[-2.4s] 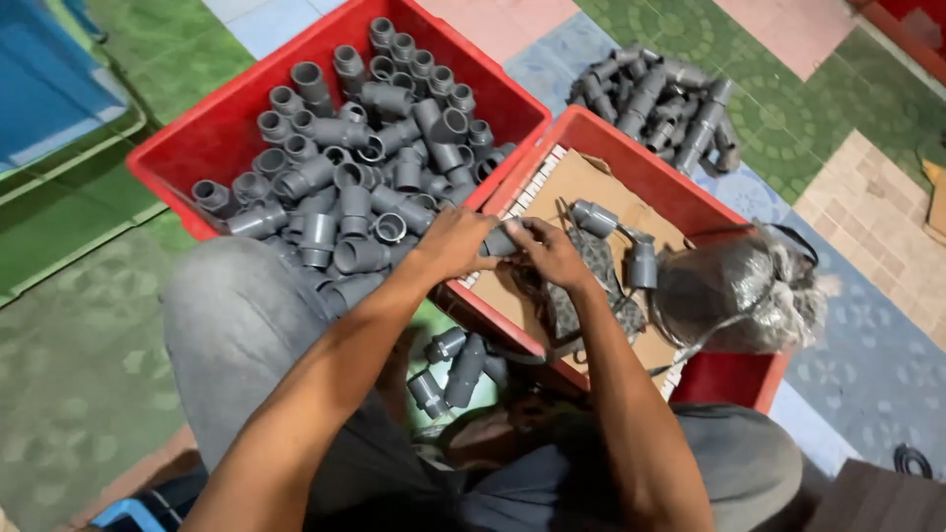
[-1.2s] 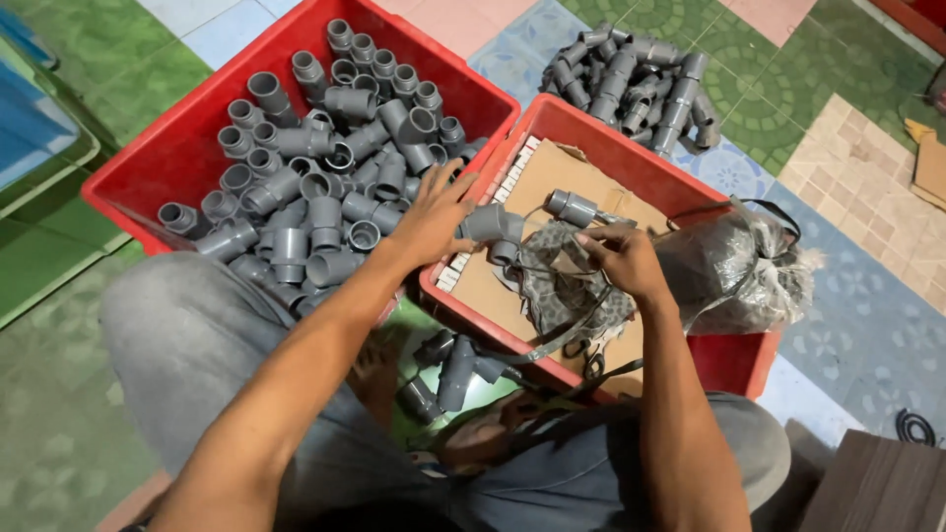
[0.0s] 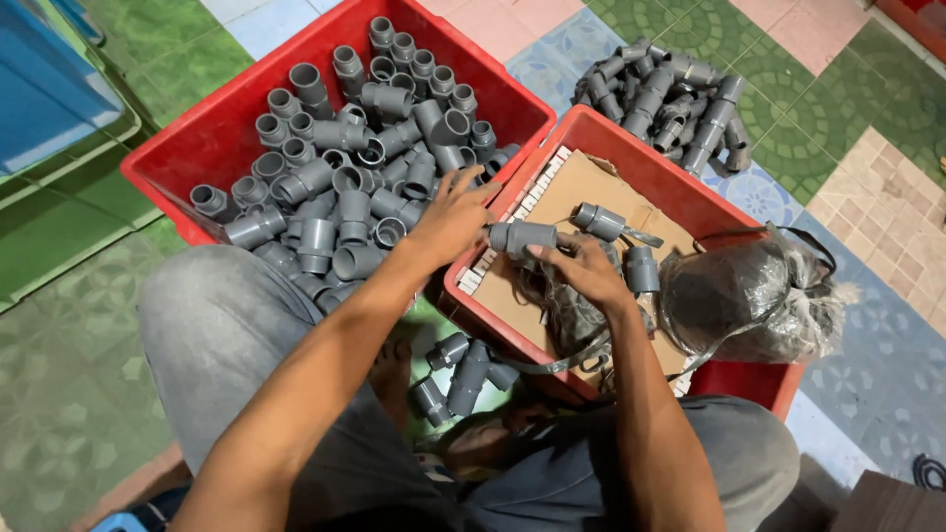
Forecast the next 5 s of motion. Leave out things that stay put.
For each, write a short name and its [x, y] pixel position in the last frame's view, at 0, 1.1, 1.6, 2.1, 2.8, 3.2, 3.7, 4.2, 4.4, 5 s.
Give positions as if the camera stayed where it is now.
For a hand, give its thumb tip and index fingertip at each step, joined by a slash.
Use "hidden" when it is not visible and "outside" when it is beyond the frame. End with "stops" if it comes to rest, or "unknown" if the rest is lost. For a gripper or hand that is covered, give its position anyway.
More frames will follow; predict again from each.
gray plastic string: [554, 364] [639, 169] [642, 177] [602, 180] [683, 173] [570, 157] [534, 138] [588, 159] [553, 141] [568, 182]
gray PVC pipe fitting: [522, 238] hidden [545, 245] [574, 243] [594, 247] [555, 237] [545, 230] [562, 237] [553, 223] [516, 295]
gray PVC pipe fitting: [599, 220] [599, 220] [599, 220] [599, 220] [599, 220] [590, 264] [557, 307] [541, 258] [543, 268] [490, 363]
gray PVC pipe fitting: [640, 269] hidden hidden hidden hidden hidden [556, 331] [540, 317] [534, 311] [479, 396]
left hand: [479, 241]/[491, 222] [529, 240]/[538, 226] [544, 244]/[533, 240] [579, 224]/[581, 188] [601, 222]/[616, 217] [559, 193]/[560, 187] [536, 150]/[544, 158] [588, 159]/[592, 166] [550, 135]/[552, 140] [574, 164]/[577, 169]
right hand: [545, 250]/[549, 250] [597, 193]/[573, 204] [620, 189]/[601, 192] [569, 220]/[581, 232] [632, 167]/[615, 189] [590, 266]/[610, 220] [547, 306]/[551, 313] [511, 270]/[538, 248] [515, 273]/[544, 240] [527, 251]/[530, 275]

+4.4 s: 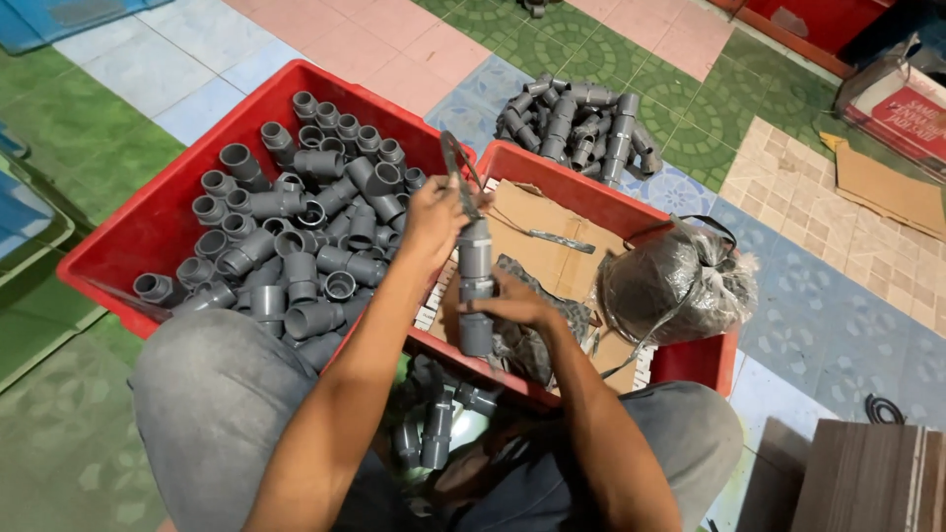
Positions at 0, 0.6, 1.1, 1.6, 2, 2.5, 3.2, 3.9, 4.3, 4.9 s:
gray plastic string: [461, 180] [483, 213] [487, 270] [488, 280] [454, 289] [447, 284] [439, 326] [440, 315] [450, 308] [462, 306]
gray PVC pipe fitting: [475, 251] [457, 322] [446, 350] [434, 352] [458, 381] [416, 368] [432, 449] [431, 445] hidden hidden
gray PVC pipe fitting: [476, 293] [440, 390] [440, 390] [440, 390] hidden hidden hidden hidden hidden hidden
gray PVC pipe fitting: [476, 334] [436, 424] [436, 424] [436, 424] [436, 424] [436, 424] hidden hidden hidden hidden
left hand: [458, 175]/[461, 180] [484, 197]/[489, 200] [482, 319]/[491, 317] [493, 310]/[495, 336] [471, 282]/[465, 295] [461, 255]/[473, 276] [458, 287]/[464, 307] [450, 257]/[445, 260] [457, 261]/[462, 266] [466, 274]/[473, 277]
right hand: [452, 303]/[478, 268] [460, 280]/[469, 301] [520, 208]/[485, 246] [484, 277]/[474, 306] [435, 379]/[454, 357] [432, 352]/[423, 332] [406, 393]/[415, 421] [429, 376]/[437, 394] [447, 359]/[452, 375] [467, 309]/[461, 308]

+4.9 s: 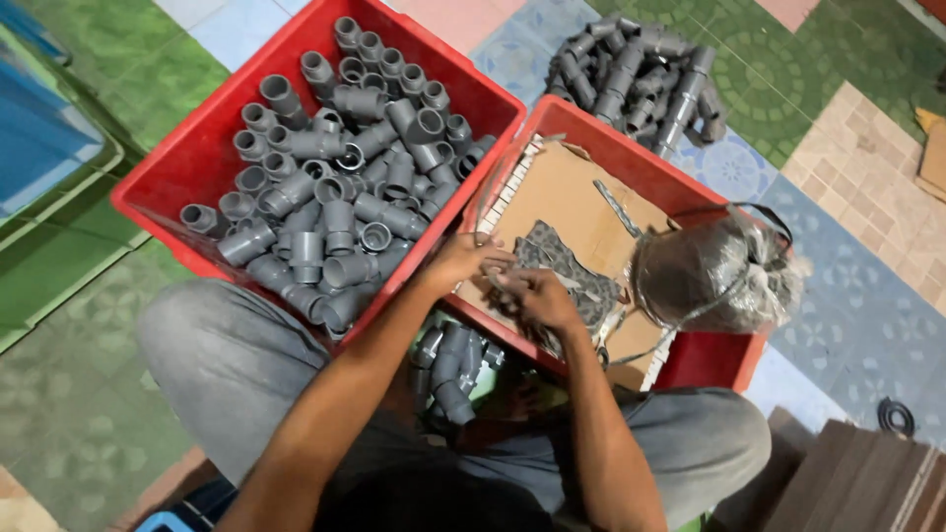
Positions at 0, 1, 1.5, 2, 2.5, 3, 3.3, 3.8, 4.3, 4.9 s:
gray plastic string: [495, 273] [452, 235] [464, 235] [485, 253] [455, 229] [473, 245] [528, 241] [489, 234] [428, 233] [482, 224]
gray PVC pipe fitting: hidden hidden [375, 235] [369, 244] [425, 231] [440, 229] [426, 222] [441, 223] [466, 237] [499, 276]
left hand: [502, 242]/[508, 244] [404, 218]/[396, 222] [354, 252]/[353, 254] [394, 267]/[361, 254] [428, 250]/[434, 207] [438, 251]/[440, 209] [418, 244]/[422, 202] [433, 248]/[440, 205] [422, 246]/[418, 230] [438, 140]/[455, 140]
right hand: [500, 278]/[493, 275] [486, 276]/[506, 259] [371, 264]/[375, 257] [379, 263]/[354, 229] [433, 257]/[448, 205] [464, 262]/[466, 236] [506, 245]/[507, 238] [486, 238]/[487, 227] [471, 264]/[479, 243] [469, 286]/[479, 280]

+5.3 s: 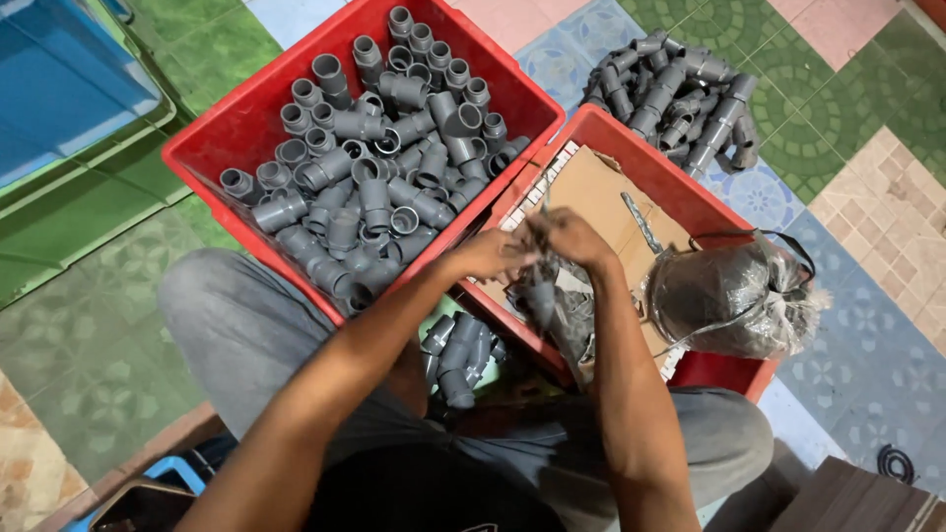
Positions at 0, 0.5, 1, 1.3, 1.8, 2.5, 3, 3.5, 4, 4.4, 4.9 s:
gray plastic string: [541, 222] [505, 208] [512, 230] [496, 280] [491, 275] [518, 224] [504, 246] [529, 194] [527, 196] [548, 236] [509, 229]
gray PVC pipe fitting: [541, 303] [514, 284] [487, 347] [466, 363] hidden hidden hidden hidden hidden hidden hidden
gray PVC pipe fitting: hidden hidden hidden hidden hidden [398, 222] [491, 196] [493, 215] [483, 233] [461, 201] [447, 196]
left hand: [539, 258]/[528, 249] [506, 189]/[512, 196] [516, 177]/[517, 183] [503, 201]/[505, 209] [398, 195]/[393, 200] [375, 230]/[388, 196] [508, 205]/[476, 206] [503, 205]/[484, 204] [468, 247]/[481, 215] [449, 217]/[458, 182] [428, 206]/[439, 175]
right hand: [518, 221]/[523, 251] [527, 270]/[520, 268] [497, 280]/[495, 276] [501, 265]/[492, 270] [468, 216]/[481, 208] [393, 189]/[394, 200] [530, 200]/[567, 217] [511, 206]/[512, 220] [506, 212]/[501, 224] [535, 229]/[529, 217] [540, 243]/[534, 233]

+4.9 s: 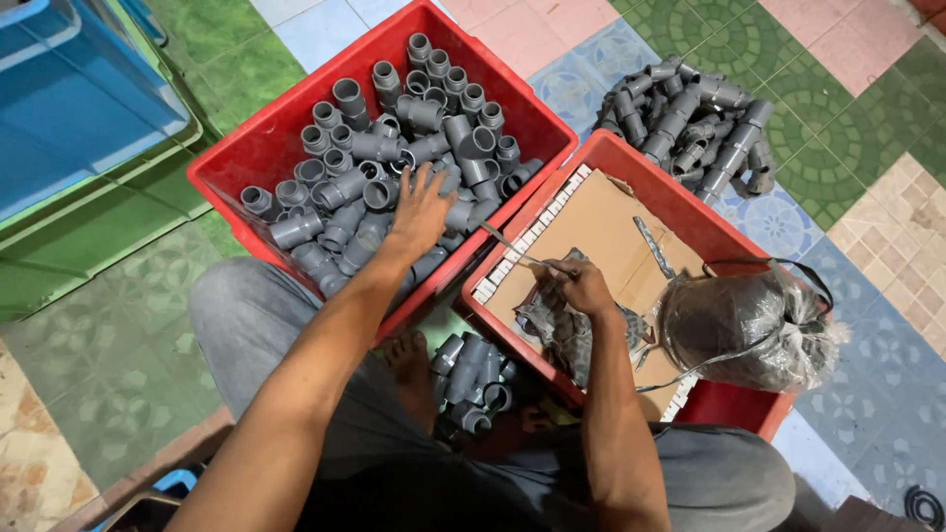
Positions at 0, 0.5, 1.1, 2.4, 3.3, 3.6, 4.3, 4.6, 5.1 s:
gray plastic string: [520, 251] [532, 252] [518, 242] [533, 287] [571, 232] [564, 219] [564, 241] [564, 241] [553, 266]
gray PVC pipe fitting: [460, 216] [510, 238] [529, 286] [491, 358] hidden hidden hidden hidden hidden
gray PVC pipe fitting: hidden hidden hidden hidden [416, 197] [445, 201] [530, 236] [518, 222] [490, 220]
left hand: [441, 227]/[453, 197] [489, 251]/[510, 223] [501, 232]/[485, 238] [469, 212]/[456, 202] [407, 227]/[405, 221] [448, 235]/[439, 194] [517, 258]/[526, 218] [502, 240]/[511, 202] [475, 232]/[485, 200]
right hand: [551, 267]/[545, 257] [497, 260]/[514, 234] [542, 306]/[541, 304] [539, 266]/[557, 259] [415, 245]/[416, 232] [446, 215]/[458, 194] [568, 257]/[569, 251] [583, 263]/[581, 256] [578, 275]/[575, 267]

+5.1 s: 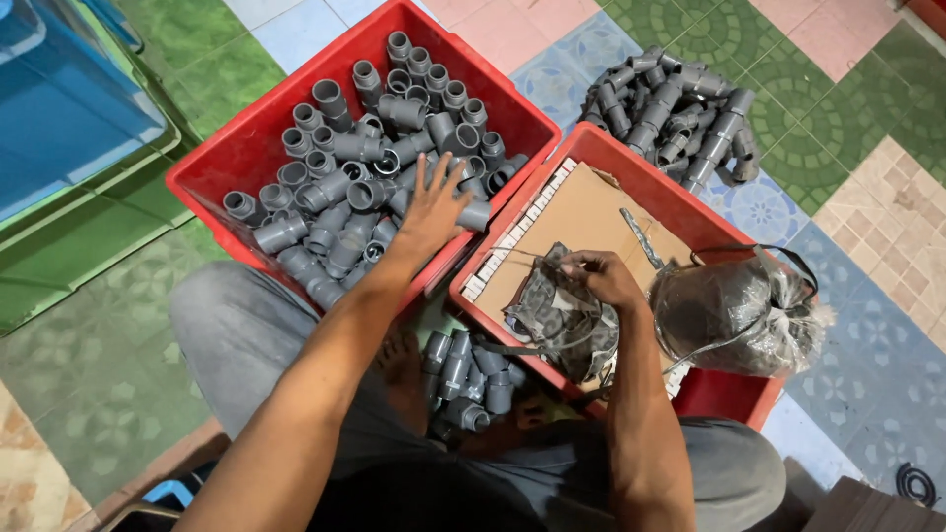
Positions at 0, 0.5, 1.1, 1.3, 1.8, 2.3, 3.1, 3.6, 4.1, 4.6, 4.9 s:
gray plastic string: [540, 260] [544, 245] [532, 339] [520, 344] [515, 248] [513, 297] [513, 254] [512, 266] [500, 212] [501, 203] hidden
gray PVC pipe fitting: [473, 216] [478, 222] [510, 249] [513, 249] [501, 314] [447, 328] stops
left hand: [460, 230]/[468, 197] [465, 239]/[475, 204] [486, 275]/[494, 227] [477, 254]/[481, 235] [493, 204]/[495, 207] [504, 241]/[501, 248] [472, 222]/[467, 223] [393, 217]/[385, 210] [412, 202]/[411, 206] [412, 219]/[414, 212] [425, 235]/[420, 205]
right hand: [565, 268]/[561, 260] [564, 257]/[564, 249] [503, 258]/[519, 262] [510, 255]/[520, 265] [510, 312]/[500, 305] [537, 208]/[521, 238] [503, 253]/[500, 271] [525, 234]/[526, 231] [437, 224]/[440, 214] [417, 230]/[423, 216] [420, 212]/[437, 200]

